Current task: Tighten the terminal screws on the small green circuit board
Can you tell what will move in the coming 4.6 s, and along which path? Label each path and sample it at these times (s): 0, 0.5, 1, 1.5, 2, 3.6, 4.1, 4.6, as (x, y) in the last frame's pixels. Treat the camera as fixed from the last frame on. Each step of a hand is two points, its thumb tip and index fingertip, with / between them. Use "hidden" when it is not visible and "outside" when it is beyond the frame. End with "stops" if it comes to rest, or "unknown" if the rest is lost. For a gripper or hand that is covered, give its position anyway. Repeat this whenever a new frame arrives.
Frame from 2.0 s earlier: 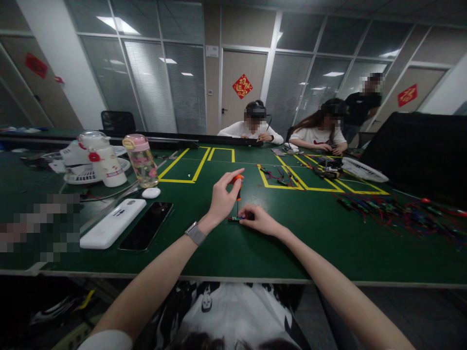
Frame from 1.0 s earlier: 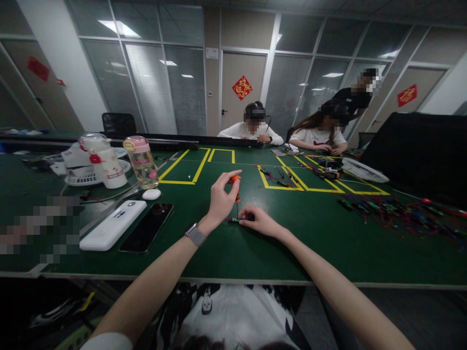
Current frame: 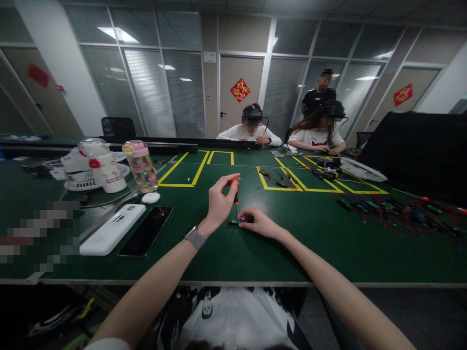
orange-handled screwdriver: (236, 198) (234, 196) (235, 198) (235, 192) (236, 194) (232, 194) (230, 212) (231, 213)
left hand: (236, 182)/(241, 176) (235, 181)/(237, 172) (241, 187)/(239, 173) (238, 187)/(244, 175) (240, 189)/(246, 176) (233, 179)/(238, 169) (234, 228)/(231, 218) (234, 227)/(232, 221)

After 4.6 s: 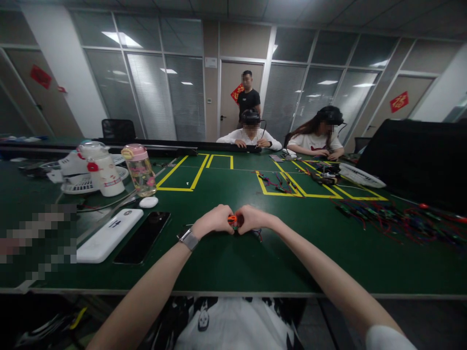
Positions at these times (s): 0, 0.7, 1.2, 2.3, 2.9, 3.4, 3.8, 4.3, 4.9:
small green circuit board with wires: (236, 227) (239, 226) (243, 224) (243, 224) (241, 218) (240, 220) stops
left hand: (233, 234)/(231, 228) (238, 231)/(234, 225) (241, 229)/(238, 223) (241, 224)/(238, 222) (238, 221)/(237, 218) (235, 221)/(235, 220) stops
right hand: (239, 233)/(238, 228) (240, 228)/(237, 229) (246, 227)/(242, 227) (243, 222)/(244, 222) (242, 218)/(241, 220) (239, 217)/(240, 220) (241, 221)/(239, 222) (243, 223)/(243, 223) (244, 224)/(240, 226)

